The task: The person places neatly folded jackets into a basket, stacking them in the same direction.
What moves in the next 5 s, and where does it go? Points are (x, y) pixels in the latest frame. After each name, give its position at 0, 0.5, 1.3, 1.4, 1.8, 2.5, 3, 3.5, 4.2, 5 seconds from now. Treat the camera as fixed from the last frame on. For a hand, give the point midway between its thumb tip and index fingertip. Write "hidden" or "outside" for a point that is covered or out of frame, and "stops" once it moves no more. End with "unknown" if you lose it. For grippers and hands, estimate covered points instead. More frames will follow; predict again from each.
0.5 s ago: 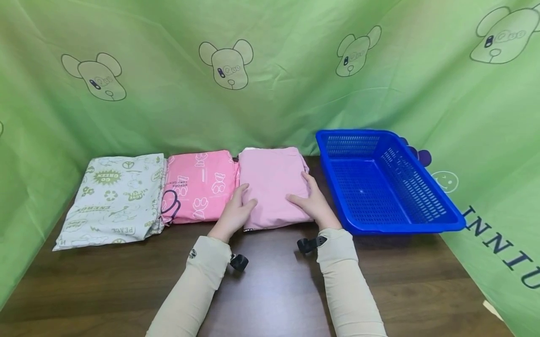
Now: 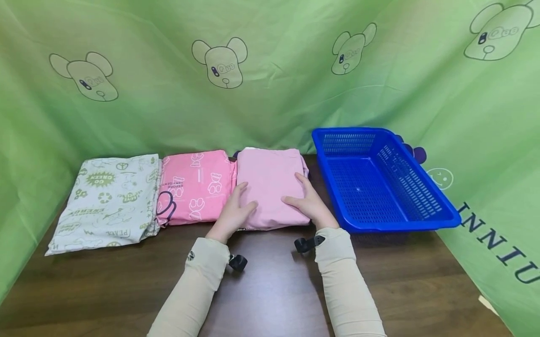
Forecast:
plain light pink packaged jacket: (272, 188) (271, 188) (272, 185) (272, 184) (273, 180) (280, 174) (289, 169) (304, 162) (340, 154) (374, 157)
left hand: (266, 192) (267, 196) (267, 195) (267, 195) (268, 191) (273, 186) (281, 183) (296, 177) (330, 173) (365, 181)
right hand: (305, 185) (305, 184) (306, 180) (306, 180) (309, 175) (317, 170) (328, 167) (345, 161) (381, 154) (419, 158)

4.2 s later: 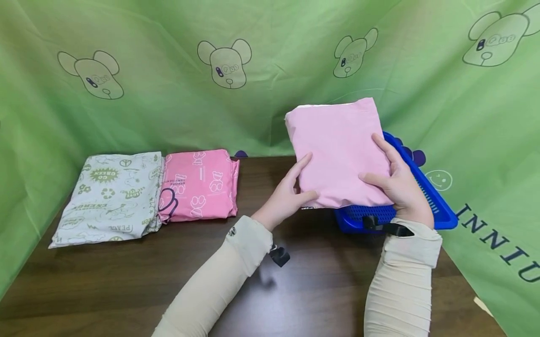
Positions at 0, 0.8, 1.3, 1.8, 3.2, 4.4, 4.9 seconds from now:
plain light pink packaged jacket: (340, 154) (373, 158) (376, 170) (372, 175) (362, 185) stops
left hand: (330, 173) (364, 182) (371, 191) (374, 196) (324, 194) (226, 171) (198, 172)
right hand: (380, 155) (417, 160) (419, 168) (409, 170) (373, 161) (288, 176) (264, 183)

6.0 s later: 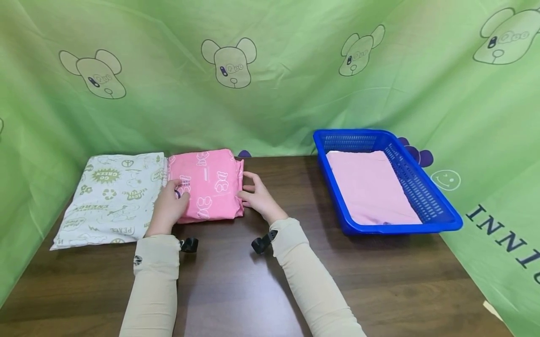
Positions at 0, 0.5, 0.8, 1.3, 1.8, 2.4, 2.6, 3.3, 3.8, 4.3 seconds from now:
bright pink printed packaged jacket: (206, 185) (213, 190) (216, 190) (221, 193) (231, 192) (236, 192) (238, 191) (243, 186) (248, 180) (257, 173)
left hand: (196, 186) (200, 187) (204, 187) (213, 189) (221, 191) (227, 192) (229, 192) (233, 187) (237, 184) (243, 182)
right hand: (254, 183) (258, 184) (258, 189) (261, 192) (268, 192) (273, 192) (275, 191) (281, 186) (287, 182) (297, 175)

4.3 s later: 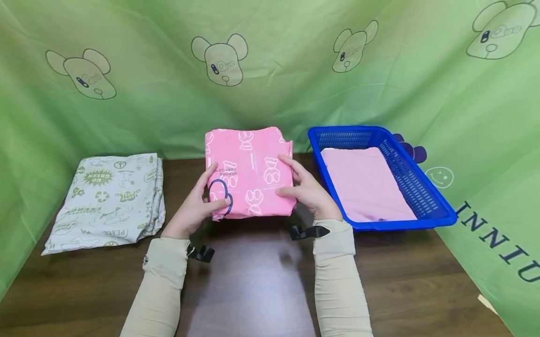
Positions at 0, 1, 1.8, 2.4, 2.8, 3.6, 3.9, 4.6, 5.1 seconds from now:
bright pink printed packaged jacket: (250, 172) (271, 165) (299, 158) (328, 152) (345, 157) (376, 164) (377, 170) (375, 175) (370, 179)
left hand: (237, 182) (255, 182) (284, 176) (312, 171) (330, 173) (361, 181) (368, 184) (370, 191) (367, 197)
right hand: (292, 173) (318, 166) (348, 159) (378, 156) (394, 160) (426, 164) (427, 168) (419, 172) (418, 173)

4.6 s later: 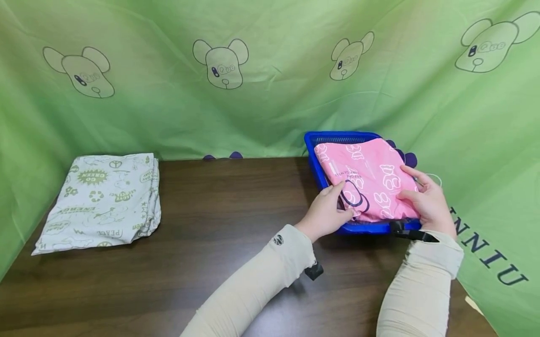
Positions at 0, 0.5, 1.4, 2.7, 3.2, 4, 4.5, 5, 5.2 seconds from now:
left hand: (364, 195) (361, 201) (348, 197) (264, 183) (223, 178) (142, 174) (107, 187) (71, 207) (74, 211)
right hand: (410, 178) (409, 179) (400, 166) (317, 166) (278, 176) (235, 193) (209, 204) (196, 209) (188, 209)

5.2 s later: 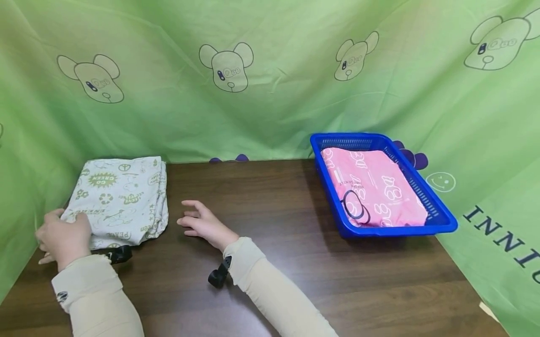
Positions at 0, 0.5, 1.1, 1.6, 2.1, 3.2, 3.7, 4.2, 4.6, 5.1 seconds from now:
white packaged jacket with green print: (113, 202) (114, 203) (120, 201) (127, 200) (133, 199) (166, 200) (175, 201) (182, 198) (185, 195) (197, 191)
left hand: (84, 213) (90, 217) (89, 219) (99, 212) (115, 209) (152, 201) (162, 201) (170, 197) (172, 194) unknown
right hand: (194, 211) (186, 209) (184, 204) (192, 203) (192, 197) (215, 206) (220, 204) (229, 201) (231, 200) (241, 194)

